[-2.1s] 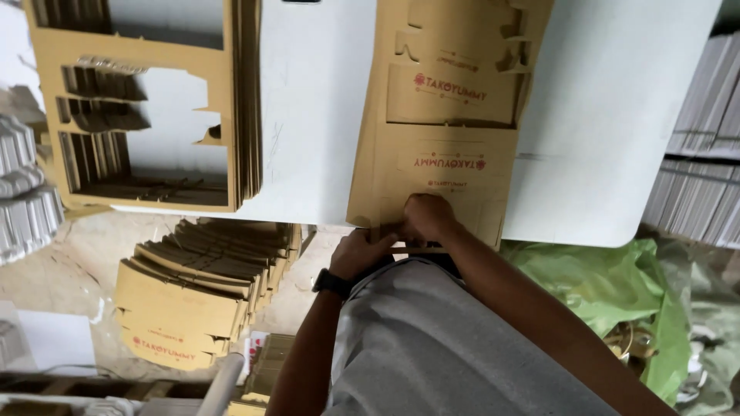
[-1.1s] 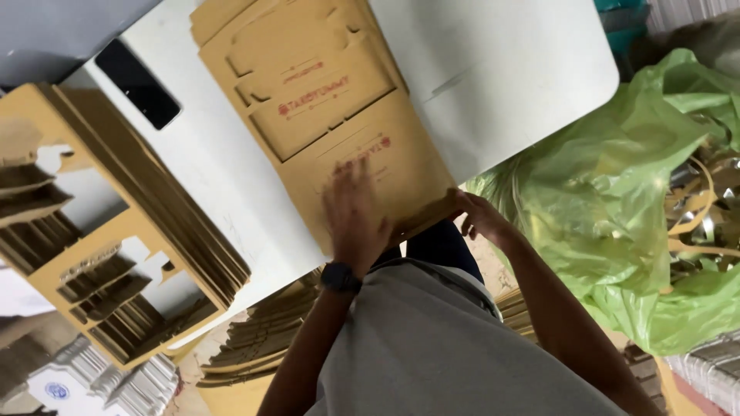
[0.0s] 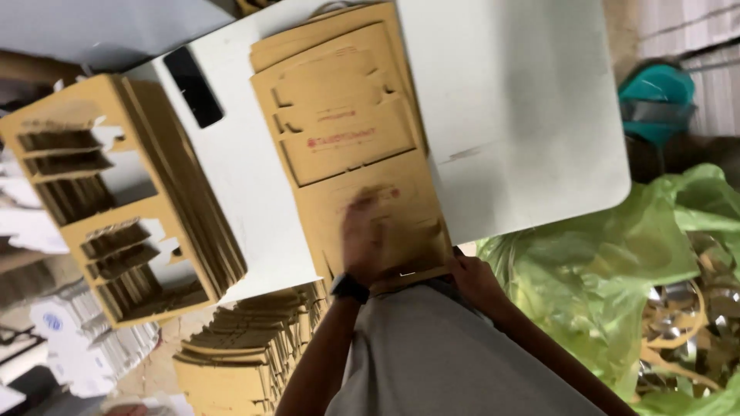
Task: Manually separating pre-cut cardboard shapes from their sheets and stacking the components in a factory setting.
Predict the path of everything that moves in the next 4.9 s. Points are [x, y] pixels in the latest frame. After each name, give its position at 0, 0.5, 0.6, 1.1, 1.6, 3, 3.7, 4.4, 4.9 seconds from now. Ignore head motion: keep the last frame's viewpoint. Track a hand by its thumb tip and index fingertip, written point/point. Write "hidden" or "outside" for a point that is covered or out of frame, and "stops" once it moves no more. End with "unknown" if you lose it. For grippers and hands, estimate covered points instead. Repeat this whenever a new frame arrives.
left hand: [388, 230]/[378, 198] [320, 231]/[302, 218] [309, 227]/[299, 219] [319, 213]/[320, 224] [327, 212]/[322, 226] [333, 237]/[324, 235] [348, 245]/[349, 256] [342, 234]/[322, 231] [340, 228]/[322, 227]
right hand: [442, 258]/[447, 277] [455, 257]/[454, 280] [451, 258]/[450, 278] [364, 229]/[376, 237] [336, 213]/[346, 225] [316, 236]/[334, 251] [317, 242]/[336, 252] [339, 255]/[354, 260] [354, 245]/[365, 252]

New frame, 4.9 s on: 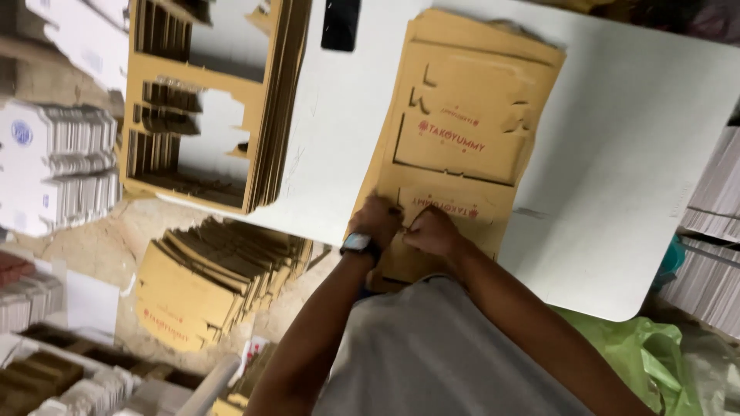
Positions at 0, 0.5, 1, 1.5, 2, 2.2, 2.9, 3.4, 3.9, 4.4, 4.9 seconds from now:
die-cut brown cardboard sheet frames: [453, 179] [458, 177] [460, 179] [456, 182] [428, 174] [431, 182] [430, 171] [432, 168] [436, 178] [445, 178] [421, 176]
left hand: [397, 209]/[378, 198] [402, 195]/[398, 194] [417, 231]/[395, 189] [398, 213]/[384, 194] [404, 210]/[370, 174] [472, 217]/[421, 164] [466, 211]/[409, 162] [455, 203]/[403, 175] [468, 207]/[424, 184] [465, 193]/[431, 177] [441, 188]/[407, 176]
right hand: [405, 231]/[412, 242] [410, 204]/[411, 215] [419, 204]/[420, 212] [507, 209]/[515, 209] [475, 207]/[479, 212] [476, 207]/[482, 213] [465, 196]/[482, 214] [424, 172]/[427, 153] [421, 192]/[438, 189] [443, 210]/[470, 225] [393, 181]/[411, 180]

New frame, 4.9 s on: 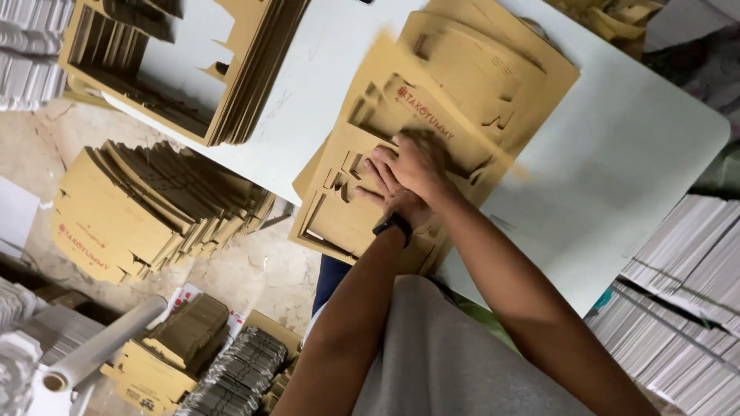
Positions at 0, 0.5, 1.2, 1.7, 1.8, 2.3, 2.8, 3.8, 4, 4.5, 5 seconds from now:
left hand: [422, 175]/[391, 153] [444, 198]/[389, 162] [395, 167]/[404, 138] [433, 210]/[412, 144] [439, 206]/[410, 140] [436, 206]/[406, 138] [428, 219]/[416, 147] [421, 204]/[412, 154] [422, 228]/[416, 165] [397, 222]/[430, 194] [400, 247]/[426, 195]
right hand: [377, 151]/[396, 156] [460, 224]/[472, 219] [447, 219]/[458, 222] [435, 216]/[446, 217] [442, 220]/[455, 220] [427, 225]/[436, 223] [423, 239]/[431, 236] [408, 239]/[410, 246] [412, 247]/[414, 255] [420, 232]/[409, 242] [421, 235]/[416, 246]

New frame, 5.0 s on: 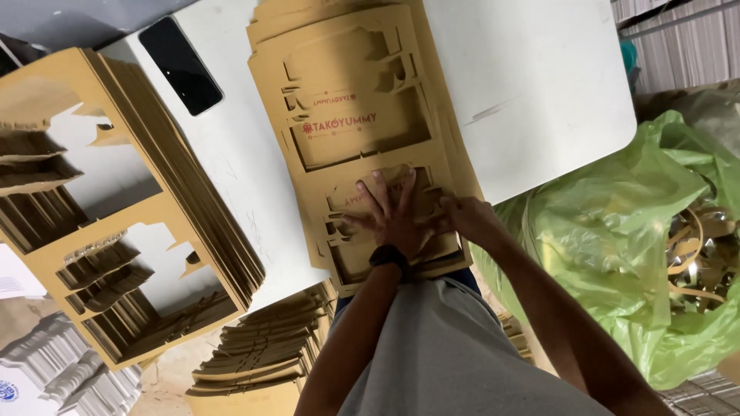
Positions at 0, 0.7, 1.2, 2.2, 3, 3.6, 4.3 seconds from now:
left hand: [440, 222]/[412, 171] [427, 218]/[416, 171] [433, 219]/[421, 170] [444, 221]/[420, 168] [440, 218]/[418, 170] [362, 192]/[342, 169] [338, 212]/[307, 176]
right hand: [442, 197]/[448, 207] [432, 170]/[432, 189] [429, 166]/[453, 180] [428, 164]/[449, 178] [432, 160]/[464, 176] [434, 156]/[440, 181] [438, 151]/[447, 175]

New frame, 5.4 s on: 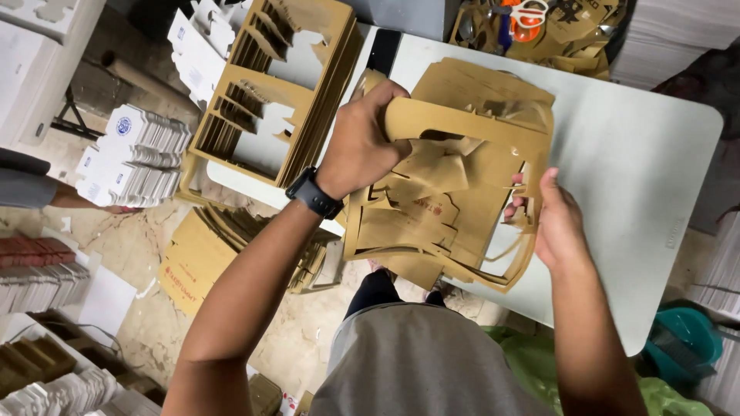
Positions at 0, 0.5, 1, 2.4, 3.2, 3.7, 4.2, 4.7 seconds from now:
die-cut brown cardboard sheet frames: [462, 125] [371, 136] [152, 227] [201, 269] [194, 269] [204, 270] [178, 108] [236, 44]
left hand: [404, 145]/[408, 107] [285, 189]/[271, 140] [77, 292]/[17, 264] [148, 304]/[127, 274] [137, 311]/[117, 271] [155, 300]/[135, 258] [115, 138]/[95, 93] [175, 51]/[172, 19]
right hand: [553, 168]/[514, 178] [384, 302]/[384, 266] [256, 351]/[255, 341] [254, 284]/[258, 243] [261, 279]/[258, 238] [242, 287]/[258, 245] [240, 142]/[256, 94] [279, 73]/[304, 38]

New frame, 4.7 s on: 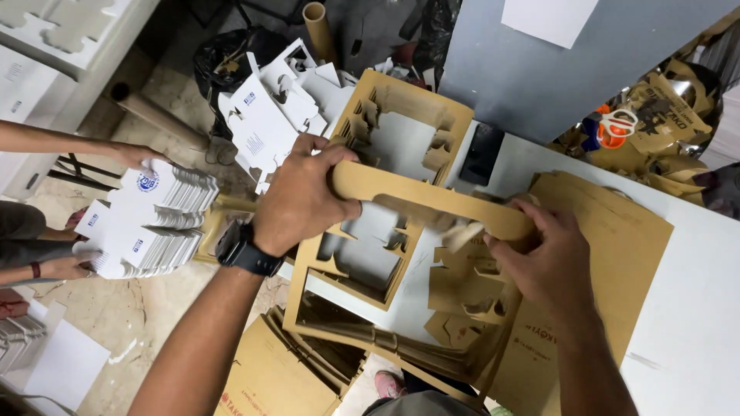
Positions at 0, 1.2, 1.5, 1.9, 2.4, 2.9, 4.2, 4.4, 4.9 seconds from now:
die-cut brown cardboard sheet frames: [430, 199] [378, 183] stops
brown Takoyummy box blanks: [474, 277] [474, 277] [485, 274] [492, 270] [540, 325] [516, 335] [380, 366] [313, 373] [296, 369]
left hand: [360, 207]/[356, 165] [344, 195]/[343, 138] [367, 247]/[363, 228] [409, 382]/[404, 359] [448, 366]/[447, 357] [474, 358]/[460, 339] outside outside outside
right hand: [490, 245]/[518, 204] [403, 212]/[428, 193] [492, 245]/[517, 232] [522, 286]/[556, 272] [600, 372]/[625, 375] [564, 395]/[587, 396] [379, 365]/[367, 343] [252, 396]/[239, 374] [239, 371]/[233, 349]

